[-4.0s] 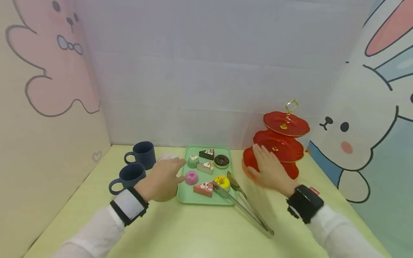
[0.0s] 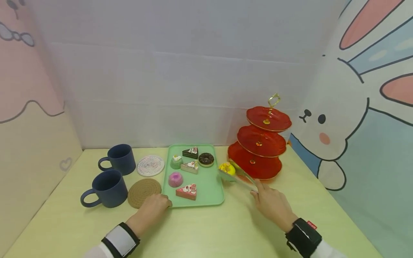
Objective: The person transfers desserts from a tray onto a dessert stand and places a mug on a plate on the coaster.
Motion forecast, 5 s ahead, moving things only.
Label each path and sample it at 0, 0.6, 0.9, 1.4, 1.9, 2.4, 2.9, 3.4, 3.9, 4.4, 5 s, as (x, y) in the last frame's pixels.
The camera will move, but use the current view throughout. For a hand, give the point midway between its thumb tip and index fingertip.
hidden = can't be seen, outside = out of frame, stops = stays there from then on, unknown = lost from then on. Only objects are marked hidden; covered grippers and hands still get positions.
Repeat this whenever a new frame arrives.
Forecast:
metal tongs: (248, 182) (263, 179) (272, 178) (282, 174) (281, 170) (278, 171) (282, 171) (282, 171) (281, 175) (272, 184) (246, 177)
yellow donut: (227, 169) (243, 166) (252, 165) (265, 163) stops
right hand: (253, 187) (268, 185) (276, 183) (287, 180) (286, 177) (284, 180) (286, 180) (286, 176) (286, 182) (276, 188) (249, 182)

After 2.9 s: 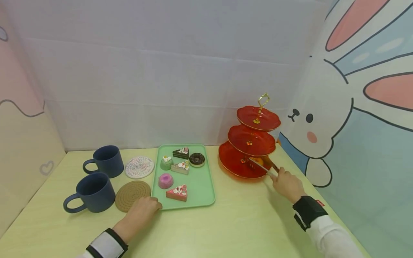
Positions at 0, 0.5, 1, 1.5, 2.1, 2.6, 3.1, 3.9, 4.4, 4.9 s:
metal tongs: (272, 170) (271, 169) (271, 173) (263, 182) (237, 177) (222, 171) (215, 169) (213, 167) (214, 166) (224, 166)
right hand: (276, 178) (276, 175) (276, 180) (266, 187) (240, 181) (226, 176) (219, 174) (215, 169) (216, 170) (227, 170)

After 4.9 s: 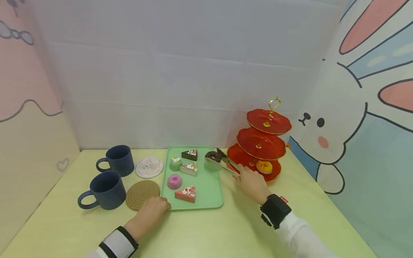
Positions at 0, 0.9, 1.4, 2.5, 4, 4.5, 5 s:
metal tongs: (232, 168) (264, 175) (269, 178) (270, 180) (233, 193) (219, 198) (217, 197)
chocolate donut: (213, 157) (244, 160) (251, 166) (251, 169) stops
right hand: (235, 172) (267, 177) (272, 183) (273, 183) (238, 196) (225, 200) (222, 201)

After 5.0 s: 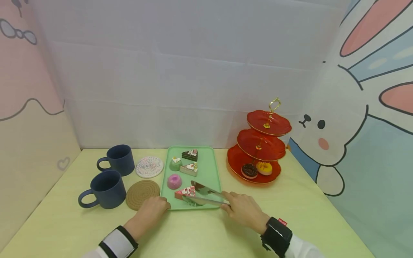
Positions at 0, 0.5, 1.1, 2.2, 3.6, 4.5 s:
metal tongs: (216, 198) (217, 198) (226, 192) (276, 166) (299, 157) (289, 153)
pink cake slice: (186, 193) (186, 194) (195, 185) (245, 150) (277, 144) (271, 143)
right hand: (221, 201) (222, 202) (230, 196) (281, 170) (302, 162) (292, 160)

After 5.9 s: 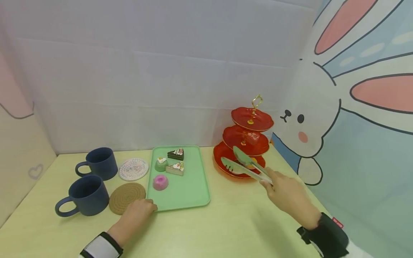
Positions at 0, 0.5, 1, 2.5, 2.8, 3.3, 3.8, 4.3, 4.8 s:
metal tongs: (257, 171) (225, 177) (208, 174) (207, 173) (217, 165) (252, 150) (273, 152) (280, 150) (278, 148)
cream cake slice: (176, 168) (176, 168) (176, 168) (180, 166) (190, 157) (220, 139) (243, 143) (248, 143) (248, 145)
right hand: (262, 175) (227, 181) (211, 178) (209, 177) (222, 170) (255, 155) (277, 155) (283, 151) (282, 150)

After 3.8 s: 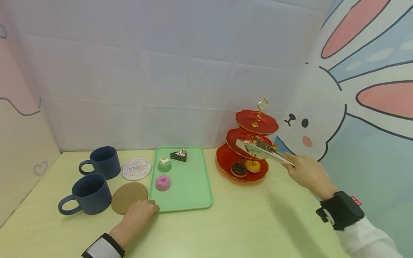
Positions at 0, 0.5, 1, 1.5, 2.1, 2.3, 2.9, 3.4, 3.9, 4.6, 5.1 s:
metal tongs: (277, 156) (284, 153) (282, 151) (285, 148) (288, 149) (285, 155) (250, 167) (213, 165) (206, 162) (200, 160) (200, 159)
cream cake slice: (247, 145) (252, 146) (253, 148) stops
right hand: (282, 159) (288, 155) (286, 154) (287, 151) (290, 153) (289, 158) (253, 170) (217, 169) (209, 166) (202, 162) (205, 165)

